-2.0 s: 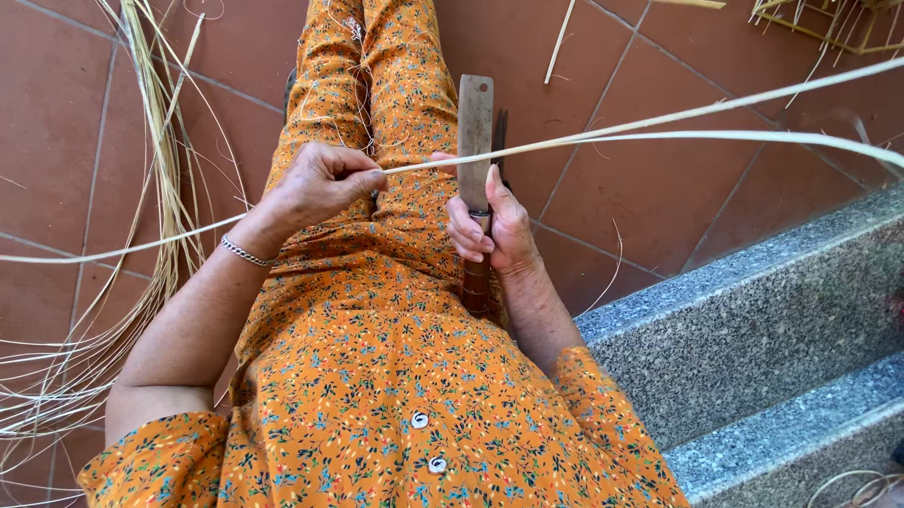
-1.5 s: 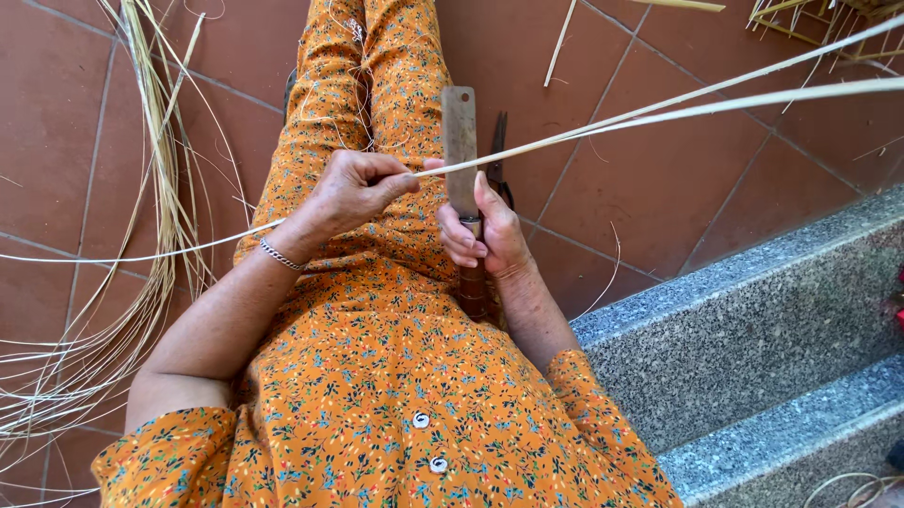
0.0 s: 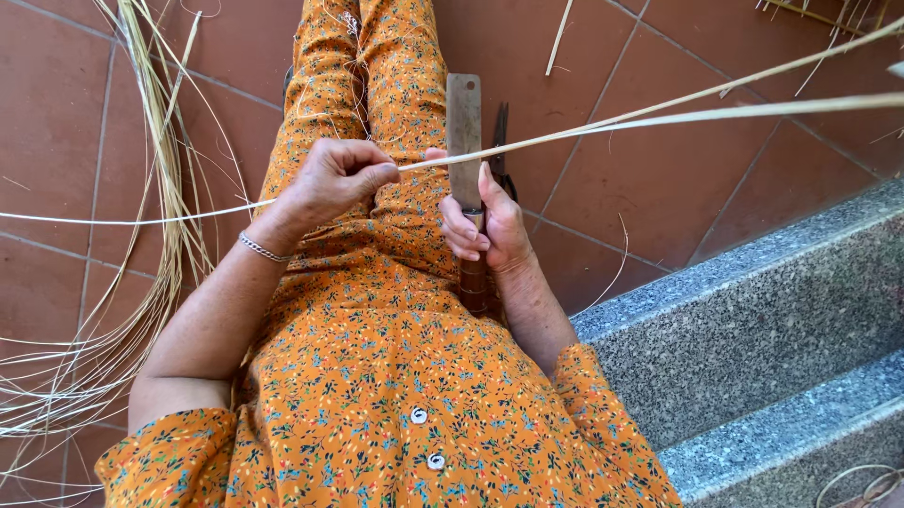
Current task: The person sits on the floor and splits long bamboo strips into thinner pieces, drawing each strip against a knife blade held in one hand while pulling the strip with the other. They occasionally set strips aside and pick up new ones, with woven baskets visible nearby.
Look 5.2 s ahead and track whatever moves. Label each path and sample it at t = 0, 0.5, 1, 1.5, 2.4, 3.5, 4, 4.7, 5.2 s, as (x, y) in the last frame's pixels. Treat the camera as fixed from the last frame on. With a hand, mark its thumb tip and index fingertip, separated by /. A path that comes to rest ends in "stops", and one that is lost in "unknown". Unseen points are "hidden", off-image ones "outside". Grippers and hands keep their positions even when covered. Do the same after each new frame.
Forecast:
knife with wooden handle: (468, 195) (452, 197) (453, 196) (481, 190) (470, 193) (474, 196) (440, 206) (464, 201) (451, 208)
long bamboo strip: (421, 165) (436, 167) (427, 169) (406, 169) (414, 171) (401, 172) (420, 183) (406, 179) (411, 187)
left hand: (403, 169)/(403, 176) (417, 166)/(419, 176) (407, 174)/(405, 178) (379, 177)/(384, 185) (391, 180)/(400, 188) (362, 186)/(369, 189) (396, 193)/(399, 204) (370, 186)/(369, 179) (383, 194)/(379, 188)
right hand: (490, 165)/(432, 156) (475, 171)/(429, 158) (478, 170)/(417, 162) (505, 163)/(451, 150) (497, 171)/(440, 157) (498, 172)/(433, 158) (460, 185)/(406, 183) (490, 179)/(423, 174) (476, 186)/(406, 182)

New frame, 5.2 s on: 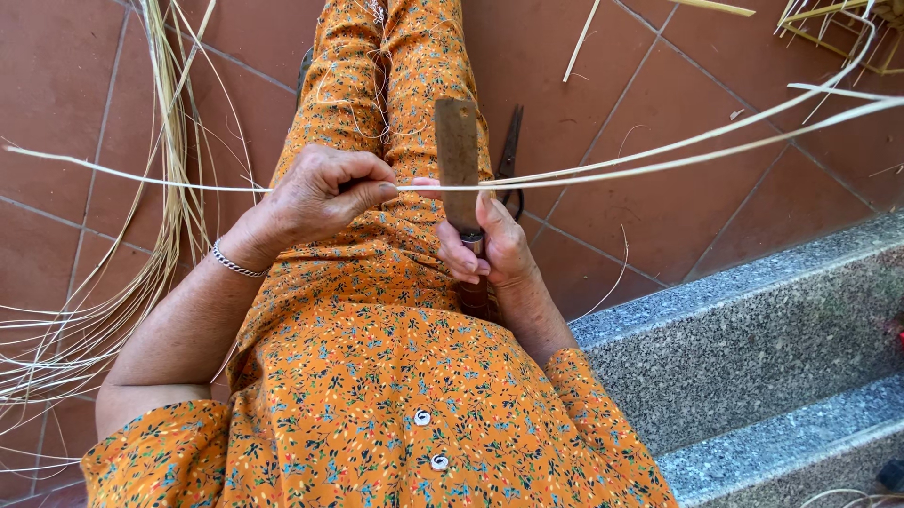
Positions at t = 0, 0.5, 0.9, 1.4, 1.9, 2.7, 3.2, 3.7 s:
knife with wooden handle: (463, 212) (447, 220) (466, 221) (447, 223) (426, 222) (376, 199) (391, 169) (334, 184)
long bamboo strip: (424, 188) (438, 200) (424, 198) (434, 204) (401, 209) (364, 190) (320, 180) (336, 172)
left hand: (395, 193)/(391, 186) (413, 200)/(406, 197) (386, 200)/(381, 191) (410, 210)/(407, 202) (356, 210)/(352, 203) (328, 206)/(331, 197) (270, 203)/(271, 194) (307, 188)/(311, 181)
right hand: (491, 191)/(420, 182) (476, 206)/(425, 192) (497, 205)/(431, 182) (473, 214)/(424, 196) (448, 204)/(386, 200) (392, 170)/(343, 175) (415, 139)/(349, 145) (338, 159)/(304, 170)

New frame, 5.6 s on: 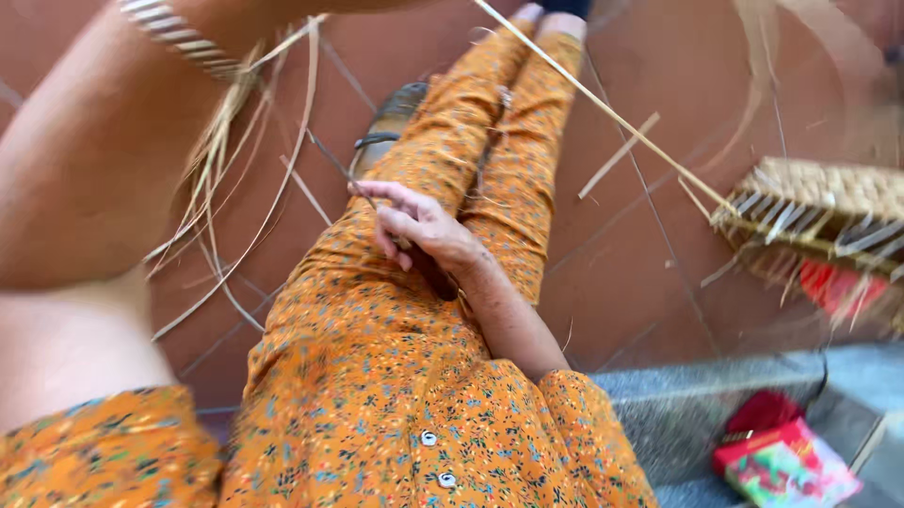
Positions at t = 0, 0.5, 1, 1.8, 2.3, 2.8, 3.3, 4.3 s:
knife with wooden handle: (388, 226) (470, 226) (463, 218) (435, 227) (453, 224) (433, 239) (454, 236) (451, 223)
long bamboo strip: hidden (268, 82) (321, 168) (388, 191) (363, 213) (390, 205) (361, 222) (393, 204)
right hand: (380, 209)/(355, 192) (467, 217)/(471, 222) (466, 190)/(453, 138) (432, 208)/(434, 190) (453, 206)/(454, 183) (429, 222)/(428, 198) (452, 214)/(455, 198) (450, 206)/(455, 195)

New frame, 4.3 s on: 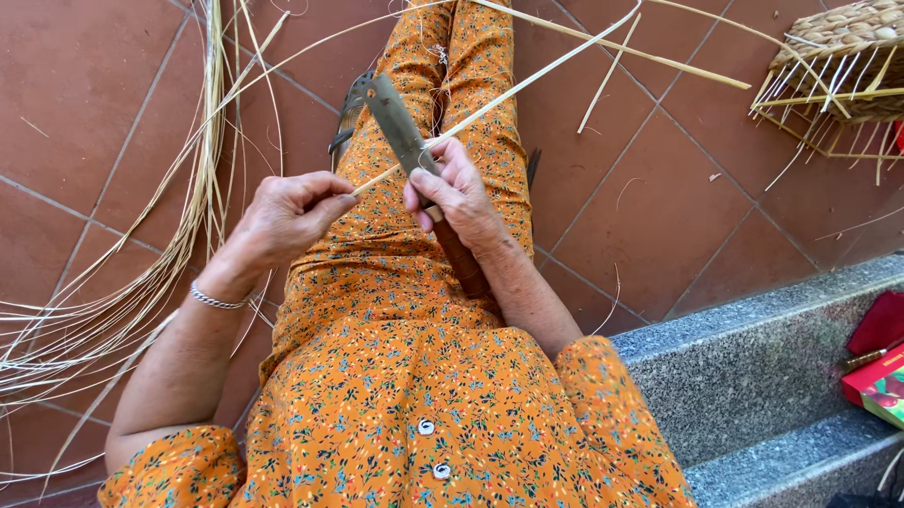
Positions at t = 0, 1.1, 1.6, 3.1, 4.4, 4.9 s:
knife with wooden handle: (425, 188) (428, 188) (485, 174) (416, 199) (607, 188) (546, 225)
long bamboo strip: (364, 186) (377, 176) (297, 192) (386, 185) (279, 142) (338, 93)
left hand: (350, 202)/(351, 200) (367, 188)/(367, 178) (275, 200)/(280, 198) (384, 196)/(389, 186) (258, 148)/(265, 145) (326, 97)/(325, 90)
right hand: (416, 170)/(422, 158) (424, 168)/(430, 155) (480, 152)/(489, 135) (403, 186)/(404, 169) (626, 133)/(616, 116) (561, 158)/(540, 151)

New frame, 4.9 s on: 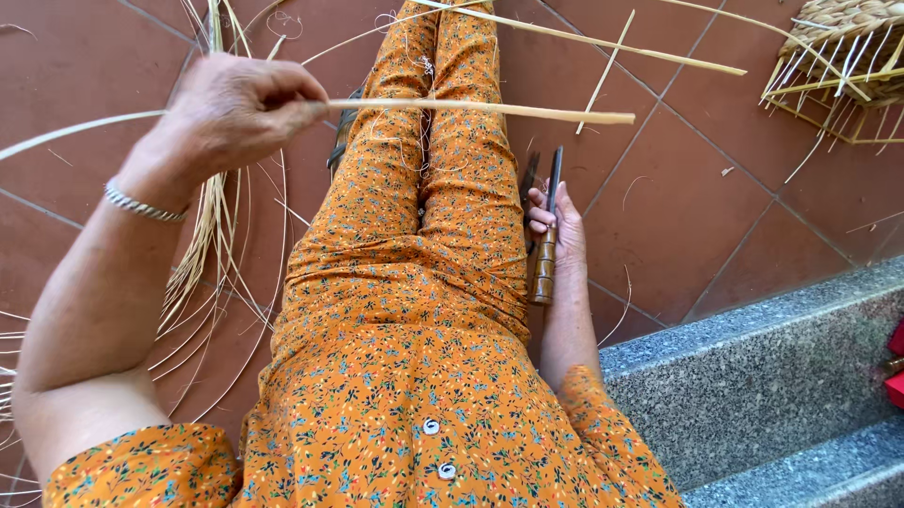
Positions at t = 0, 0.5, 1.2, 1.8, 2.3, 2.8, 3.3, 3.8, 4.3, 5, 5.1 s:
knife with wooden handle: (549, 226) (596, 232) (525, 242) (561, 244) (542, 253) (518, 253) (518, 254) (519, 255) (515, 257) stops
long bamboo strip: (332, 104) (321, 125) (334, 138) (321, 148) (332, 159) (337, 160) (342, 165) (341, 167) stops
left hand: (320, 109)/(320, 102) (368, 128)/(366, 125) (460, 196)/(466, 178) (464, 187)/(462, 183) (479, 218)/(476, 213) (485, 226)/(482, 221) (484, 228)/(477, 226) (485, 228)/(476, 226) (482, 232)/(474, 230) (485, 239)/(470, 234) (487, 239)/(472, 233)
right hand: (561, 157)/(539, 151) (637, 205)/(608, 162) (556, 211)/(513, 183) (585, 211)/(571, 182) (579, 240)/(535, 201) (549, 251)/(500, 215) (548, 257)/(496, 220) (548, 262)/(496, 221) (543, 266)/(494, 225) (535, 270)/(493, 232) (536, 272)/(494, 232)

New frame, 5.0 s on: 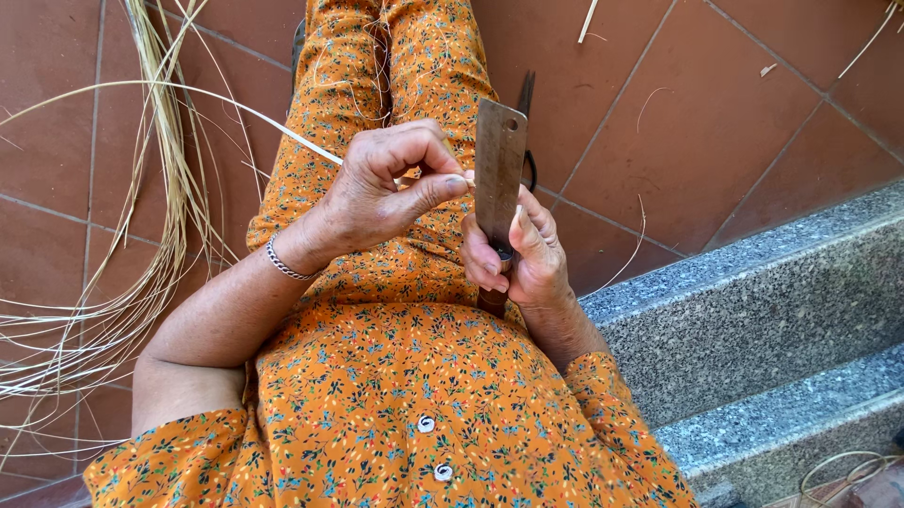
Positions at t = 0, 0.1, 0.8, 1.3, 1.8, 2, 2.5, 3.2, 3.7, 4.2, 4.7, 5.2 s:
knife with wooden handle: (496, 210) (497, 209) (502, 214) (494, 215) (485, 213) (492, 205) (491, 206) (480, 204) (493, 198) (493, 199) (494, 188) (482, 191)
long bamboo strip: (275, 124) (274, 123) (268, 133) (266, 128) (264, 130) (263, 107) (260, 100) (260, 107) (262, 127) stops
left hand: (464, 186)/(446, 181) (466, 187)/(447, 180) (463, 187)/(458, 190) (461, 193)/(442, 186) (459, 193)/(439, 183) (457, 182)/(448, 173) (458, 185)/(428, 182) (453, 185)/(427, 180) (447, 179)/(436, 181) (457, 182)/(443, 183) (446, 173)/(447, 170) (450, 175)/(440, 168)
right hand: (526, 220)/(475, 176) (527, 223)/(475, 176) (538, 224)/(480, 184) (528, 219)/(471, 187) (519, 211)/(476, 193) (525, 205)/(479, 171) (523, 197)/(465, 180) (511, 194)/(468, 178) (524, 192)/(473, 160) (527, 192)/(465, 173) (527, 175)/(468, 153) (515, 178)/(467, 168)

